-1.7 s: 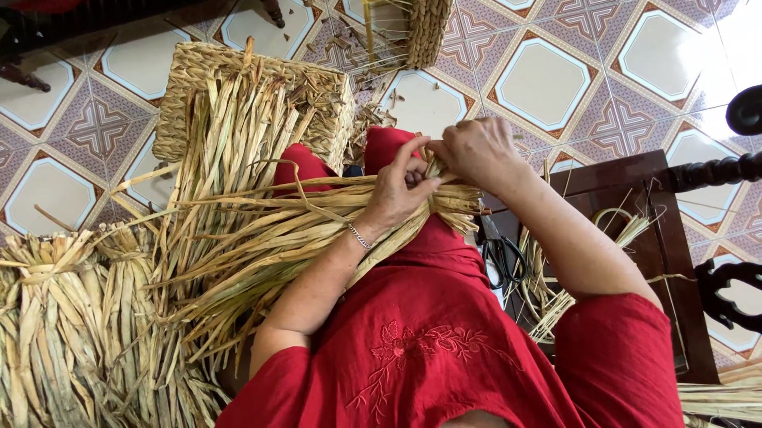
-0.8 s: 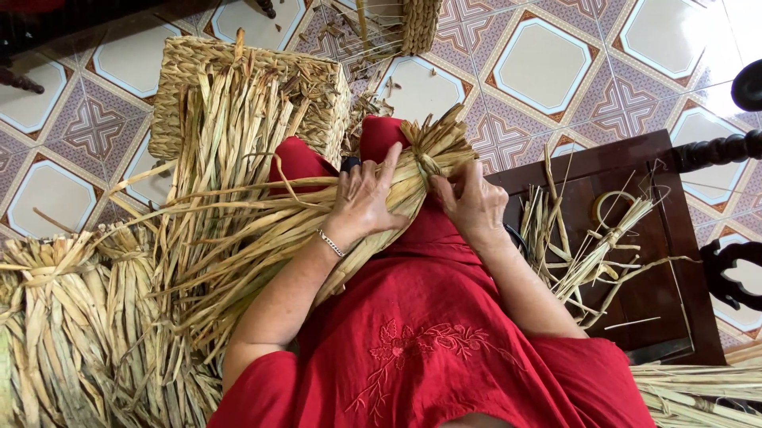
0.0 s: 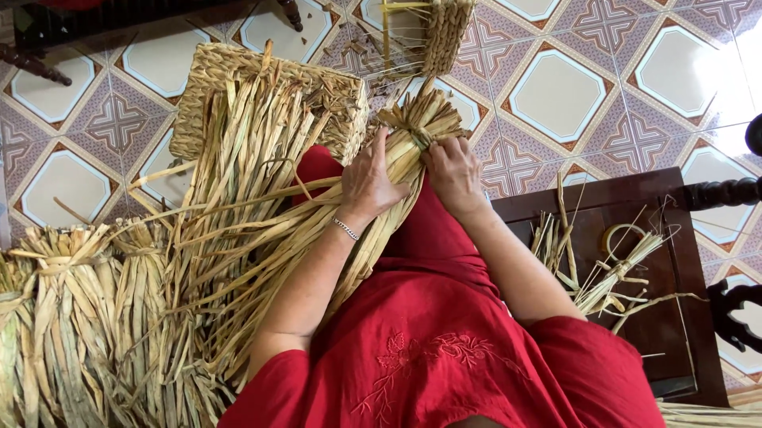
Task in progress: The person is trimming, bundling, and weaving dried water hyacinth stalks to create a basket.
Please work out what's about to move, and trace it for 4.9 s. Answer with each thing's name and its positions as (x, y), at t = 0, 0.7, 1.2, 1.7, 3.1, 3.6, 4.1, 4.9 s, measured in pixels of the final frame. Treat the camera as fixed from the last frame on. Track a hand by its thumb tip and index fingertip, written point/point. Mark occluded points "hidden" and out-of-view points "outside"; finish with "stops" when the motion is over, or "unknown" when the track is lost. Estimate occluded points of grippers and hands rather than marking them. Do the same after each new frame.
tied bundle of dried hyacinth stalks: (345, 214) (343, 218) (344, 218) (349, 216) (336, 173) (296, 153) (109, 133) (115, 139)
left hand: (403, 187)/(382, 126) (409, 193)/(383, 127) (410, 195)/(380, 127) (398, 233)/(358, 143) (367, 221)/(311, 146) (322, 181)/(281, 145) (145, 134)/(128, 116) (156, 150)/(142, 138)
right hand: (423, 155)/(432, 152) (429, 153)/(432, 152) (428, 158)/(427, 161) (423, 162)/(429, 159) (347, 173)/(342, 142) (290, 162)/(286, 136) (303, 116)/(305, 123) (260, 159)/(239, 153)

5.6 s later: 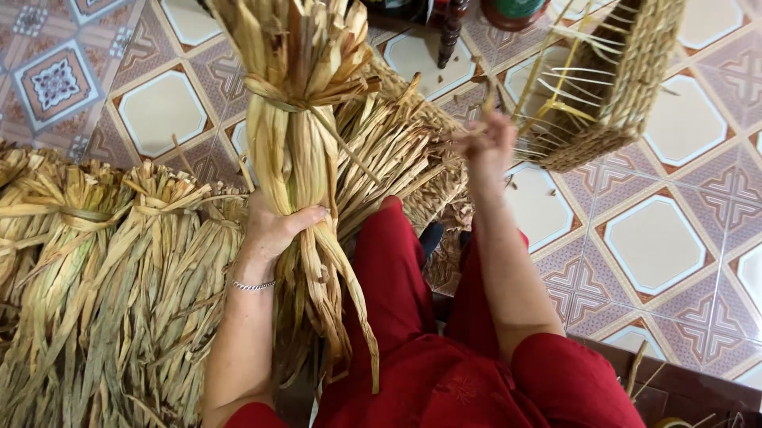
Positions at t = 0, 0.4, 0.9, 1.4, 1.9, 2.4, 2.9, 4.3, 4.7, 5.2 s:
tied bundle of dried hyacinth stalks: (295, 178) (394, 192) (422, 207) (413, 211) (428, 258) (424, 264) (424, 267) (423, 265) (437, 274) (437, 263)
single hyacinth tying strand: (476, 131) (472, 179) (454, 238) (476, 271) (470, 245) (479, 254) (491, 253) (476, 268) (484, 272) (480, 268)
left hand: (320, 212)/(313, 190) (406, 240)/(406, 205) (428, 253)/(435, 209) (435, 264)/(442, 182) (462, 294)/(478, 247) (477, 253)/(469, 240) (481, 276)/(484, 257) (465, 267)/(454, 274) (466, 250)/(459, 258) (458, 225)/(450, 235)
right hand: (475, 134)/(487, 114) (470, 181)/(462, 161) (452, 218)/(448, 217) (466, 290)/(459, 268) (481, 286)/(485, 276) (485, 274)/(491, 266) (496, 273)/(506, 266) (498, 293)/(497, 272) (503, 295)/(509, 290) (503, 306)/(515, 312)

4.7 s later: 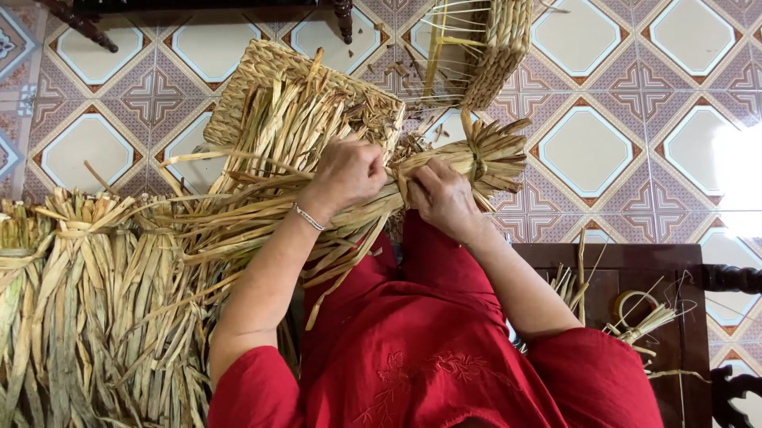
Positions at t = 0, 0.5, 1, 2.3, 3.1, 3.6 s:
black-handled scissors: hidden (511, 248) hidden (537, 294) (426, 231) (463, 215)
single hyacinth tying strand: (399, 181) (403, 186) (403, 190) (398, 182) (384, 172) (399, 190)
left hand: (376, 165)/(371, 174) (373, 156)/(369, 167) (395, 153)/(406, 169) (396, 150)/(393, 139) (385, 160)/(379, 154) (387, 167)/(336, 103)
right hand: (410, 184)/(411, 177) (423, 202)/(432, 202) (450, 221)/(458, 206) (535, 305)/(552, 289) (471, 224)/(406, 238) (483, 217)/(445, 210)

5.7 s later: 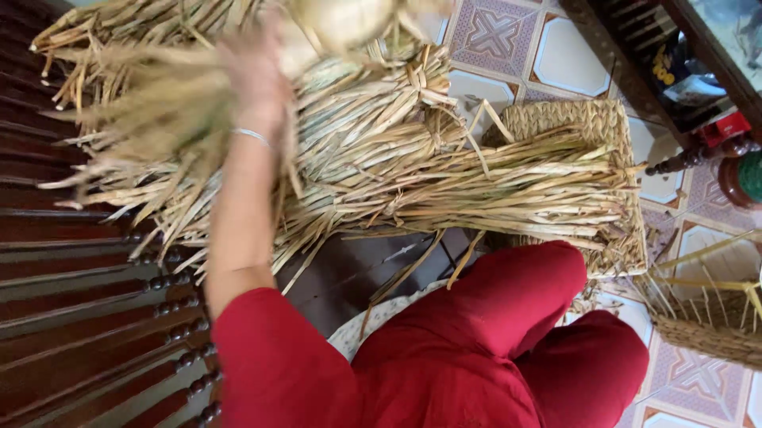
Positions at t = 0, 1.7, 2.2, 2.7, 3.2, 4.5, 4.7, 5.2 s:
black-handled scissors: hidden hidden outside outside outside (605, 258) stops
handful of loose hyacinth stalks: hidden (477, 174) (491, 184) (487, 164) (501, 147) (528, 189) (559, 211) (591, 216)
left hand: (289, 85)/(267, 22) (442, 166)/(446, 129) (505, 179)/(484, 147) (496, 174)/(490, 164) (514, 157)/(505, 155) (533, 205)/(548, 175) (528, 229)/(564, 199) (548, 248)/(602, 194)

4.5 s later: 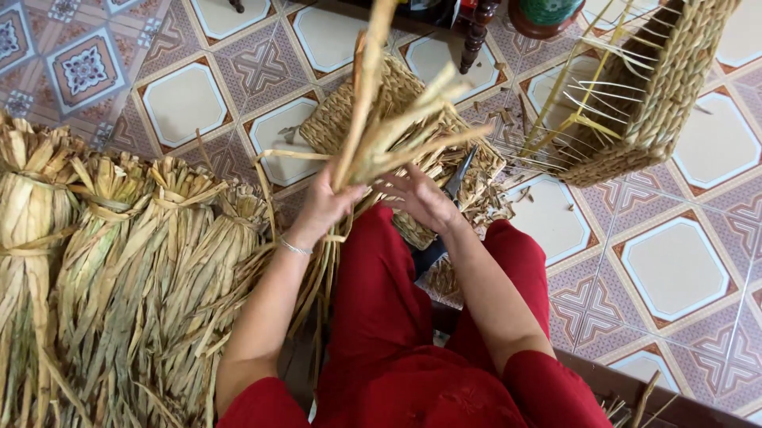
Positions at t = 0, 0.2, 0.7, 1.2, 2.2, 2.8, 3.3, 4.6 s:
handful of loose hyacinth stalks: (345, 178) (375, 182) (405, 164) (422, 153) (422, 143) (426, 137) (428, 141) (432, 144)
left hand: (365, 184)/(358, 150) (381, 204)/(376, 165) (405, 208)/(395, 142) (443, 115)/(444, 110) (425, 91)/(419, 98) (448, 93)/(446, 92) (432, 104)/(425, 100) (446, 120)/(437, 120)
right hand: (412, 183)/(392, 155) (434, 163)/(403, 131) (421, 135)/(427, 112) (441, 141)/(439, 131) (443, 132)/(444, 127) (432, 147)/(436, 137) (457, 128)/(450, 122) (446, 143)/(447, 141)

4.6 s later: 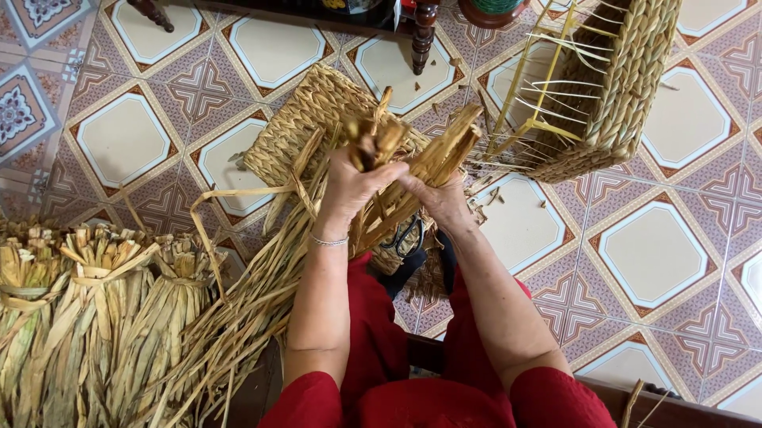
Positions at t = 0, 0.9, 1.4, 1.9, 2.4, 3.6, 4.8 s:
handful of loose hyacinth stalks: (387, 190) (378, 196) (370, 189) (381, 188) (387, 183) (415, 177) (449, 176)
pile of loose hyacinth stalks: (298, 226) (298, 226) (298, 226) (298, 226) (298, 226) (321, 191) (316, 199)
left hand: (397, 166)/(387, 164) (395, 160)/(396, 144) (373, 138)/(371, 132) (413, 174)/(398, 170) (420, 181)/(410, 183) (317, 168)/(294, 161) (306, 215)/(285, 207)
right hand: (405, 177)/(406, 172) (393, 194)/(391, 194) (436, 145)/(404, 157) (471, 136)/(445, 164) (490, 131)/(464, 137) (397, 156)/(407, 144) (443, 140)/(450, 137)

